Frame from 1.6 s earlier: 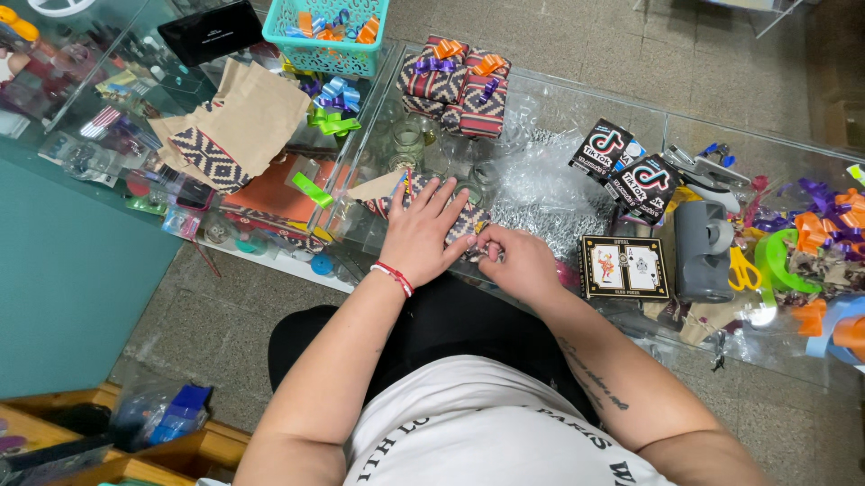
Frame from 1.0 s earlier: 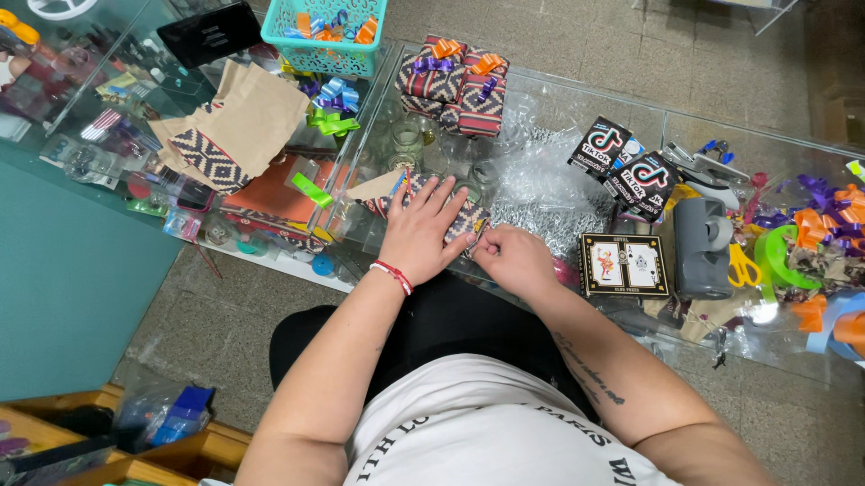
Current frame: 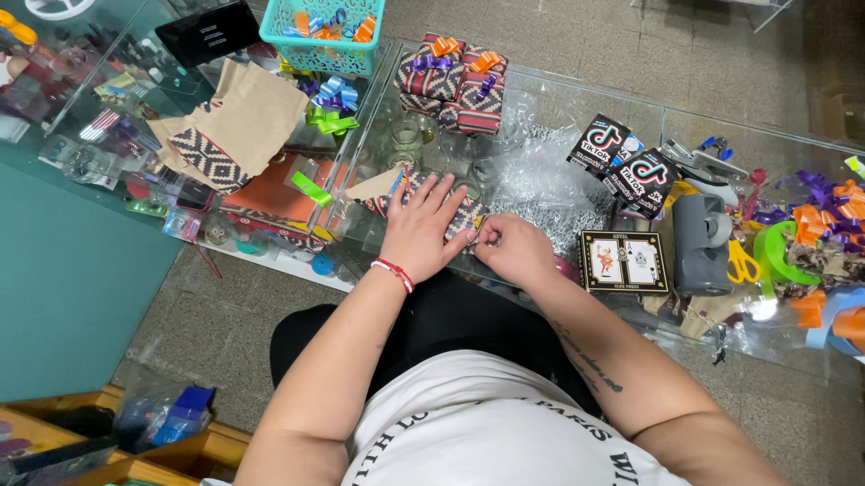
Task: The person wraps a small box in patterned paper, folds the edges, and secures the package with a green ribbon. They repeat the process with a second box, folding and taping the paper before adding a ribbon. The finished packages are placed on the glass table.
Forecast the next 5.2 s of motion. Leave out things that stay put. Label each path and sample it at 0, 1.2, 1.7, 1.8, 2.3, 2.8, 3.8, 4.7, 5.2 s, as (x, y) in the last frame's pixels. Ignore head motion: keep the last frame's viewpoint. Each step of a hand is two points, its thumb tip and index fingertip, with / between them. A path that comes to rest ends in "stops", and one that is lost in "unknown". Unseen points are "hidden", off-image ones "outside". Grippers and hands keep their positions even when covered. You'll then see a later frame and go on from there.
left hand: (474, 232)/(465, 189) (471, 231)/(462, 189) (470, 240)/(468, 195) (469, 241)/(474, 203) (471, 254)/(467, 231) (469, 251)/(467, 233) (462, 244)/(461, 240) (455, 254)/(449, 250) (446, 244)/(441, 248)
right hand: (475, 247)/(485, 246) (490, 230)/(510, 244) (487, 245)/(502, 260) (485, 252)/(502, 264) (488, 289)/(497, 273) (484, 266)/(492, 267) (474, 227)/(472, 223) (473, 254)/(471, 251) (474, 254)/(467, 257)

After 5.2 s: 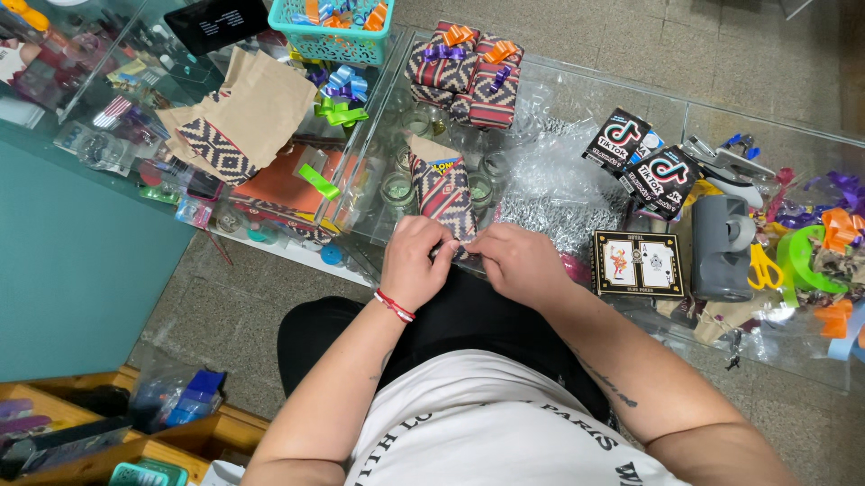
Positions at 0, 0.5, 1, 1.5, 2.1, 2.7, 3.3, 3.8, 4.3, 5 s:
left hand: (454, 241)/(448, 246) (452, 248)/(445, 252) (451, 262)/(447, 260) (448, 248)/(445, 247) (449, 240)/(446, 242) (451, 239)/(446, 239) (437, 247)/(431, 244) (445, 251)/(441, 248) (447, 240)/(428, 229) (431, 149)/(414, 151)
right hand: (482, 252)/(474, 255) (470, 246)/(472, 247) (473, 253)/(469, 248) (469, 253)/(470, 249) (469, 255)/(472, 250) (462, 255)/(458, 236) (461, 243)/(467, 244) (461, 242)/(469, 244) (457, 240)/(463, 233) (457, 242)/(448, 227)

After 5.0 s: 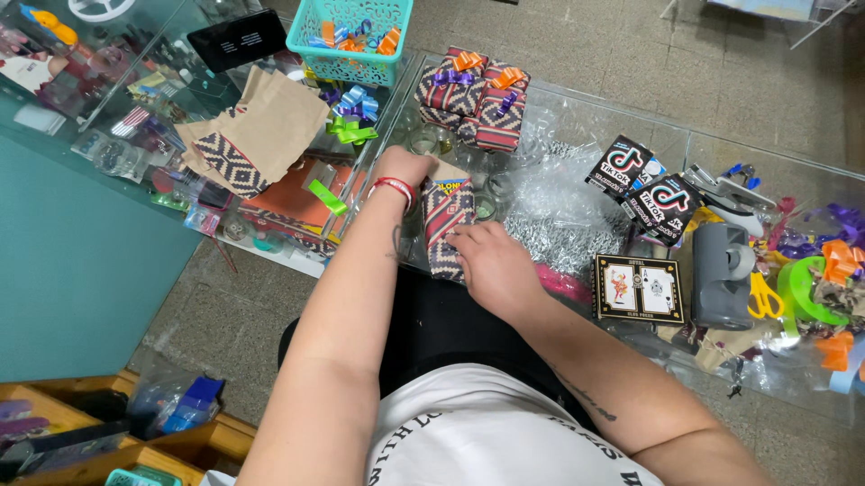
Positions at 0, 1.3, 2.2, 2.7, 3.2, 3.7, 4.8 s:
patterned wrapping paper sheet: (447, 220) (449, 227) (451, 241) (462, 248) (464, 249) (464, 245) (468, 222)
small blue cartoon-printed box: (449, 223) (450, 225) (452, 228) (459, 232) (461, 231) (462, 228) (467, 218)
left hand: (437, 166)/(421, 168) (439, 185)/(442, 180) (440, 185)/(437, 185) (443, 180)/(438, 181) (444, 177)/(441, 179) (442, 193)/(441, 190) (421, 208)/(426, 196)
right hand: (459, 258)/(450, 243) (462, 259)/(456, 242) (443, 283)/(449, 235) (460, 205)/(452, 184) (460, 207)/(459, 184) (457, 207)/(455, 174) (440, 214)/(437, 206)

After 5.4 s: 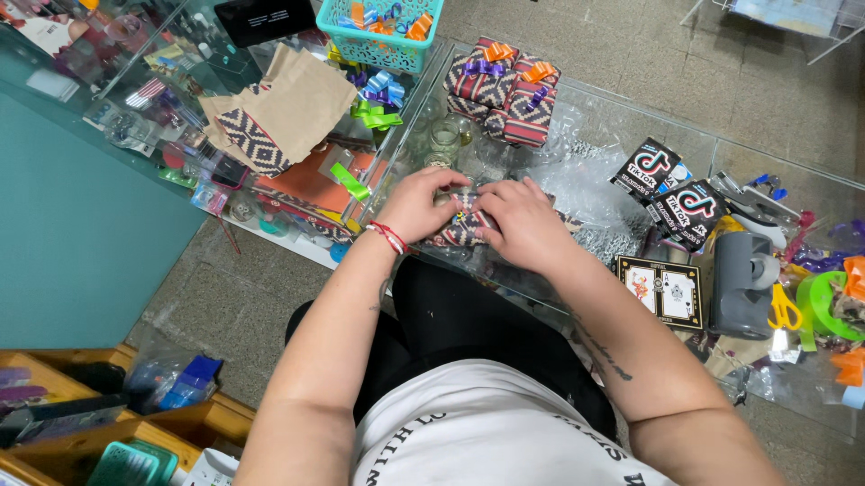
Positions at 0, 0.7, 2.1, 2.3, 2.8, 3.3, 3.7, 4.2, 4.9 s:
patterned wrapping paper sheet: (489, 219) (492, 225) (495, 242) (495, 245) (500, 249) (505, 249) (507, 250) (511, 247) (490, 233)
small blue cartoon-printed box: (495, 216) hidden hidden hidden hidden hidden hidden hidden (497, 233)
left hand: (461, 204)/(468, 185) (466, 213)/(474, 196) (488, 185)/(495, 182) (488, 201)/(502, 193) (503, 205)/(519, 202) (507, 211)/(520, 211) (506, 210)/(521, 210) (499, 219)/(511, 209) (432, 211)/(447, 225)
right hand: (479, 234)/(481, 212) (506, 202)/(495, 202) (509, 221)/(505, 218) (514, 221)/(502, 213) (527, 238)/(524, 233) (533, 238)/(530, 228) (541, 237)/(543, 235) (546, 228)/(537, 216) (511, 243)/(538, 194)

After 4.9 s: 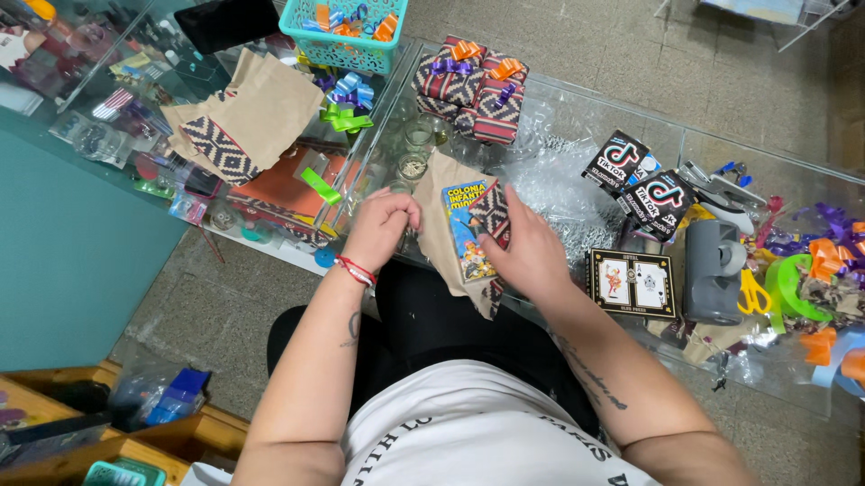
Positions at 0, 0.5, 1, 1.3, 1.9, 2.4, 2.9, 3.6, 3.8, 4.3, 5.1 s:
patterned wrapping paper sheet: (462, 232) (469, 226) (478, 227) (478, 224) (463, 232) (474, 233) (503, 229) (521, 231) (524, 232) (518, 239) (522, 238)
small blue cartoon-printed box: (469, 232) (481, 226) (479, 234) (480, 222) (463, 227) (477, 229) (503, 226) (524, 231) (527, 232) (527, 236) hidden
left hand: (404, 213)/(419, 227) (492, 283)/(485, 196) (454, 285)/(502, 205) (458, 273)/(499, 203) (455, 274)/(472, 195) (455, 265)/(470, 185) (478, 248)/(512, 181) (495, 251)/(528, 199) (495, 250)/(530, 202) (492, 214)/(488, 217) (470, 247)/(471, 253)
right hand: (483, 241)/(508, 191) (533, 204)/(521, 189) (526, 193)/(524, 188) (527, 231)/(527, 248) (479, 224)/(475, 232) (490, 264)/(477, 236) (508, 262)/(501, 227) (491, 264)/(512, 222) (490, 267)/(515, 223) (486, 258)/(512, 218) (485, 257)/(517, 226)

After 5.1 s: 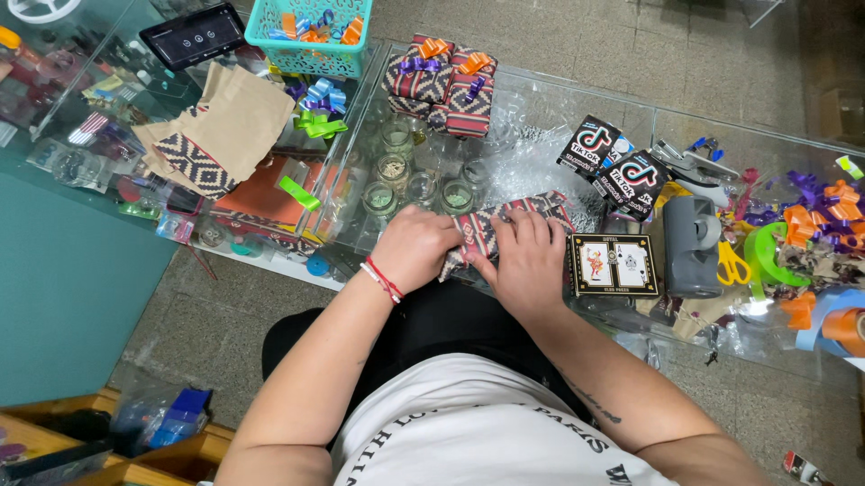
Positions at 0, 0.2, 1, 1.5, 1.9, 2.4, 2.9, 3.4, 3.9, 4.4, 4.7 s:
patterned wrapping paper sheet: (500, 229) (498, 230) (520, 222) (518, 224) (523, 218) stops
left hand: (450, 242)/(452, 248) (433, 241)/(445, 234) (487, 260)/(498, 214) (471, 254)/(494, 227) (472, 248)/(500, 211) (477, 249)/(496, 223) (474, 249)/(496, 219) (476, 248)/(497, 217) (477, 246)/(497, 213) (473, 247)/(500, 203) (474, 243)/(499, 203)
right hand: (466, 251)/(495, 218) (466, 252)/(495, 219) (484, 261)/(497, 222) (536, 255)/(532, 234) (717, 303)/(735, 292) (725, 281)/(712, 281) (711, 299)/(704, 300) (699, 306)/(697, 304) (701, 307)/(700, 305) (698, 312)/(701, 312) (720, 308)/(720, 305)

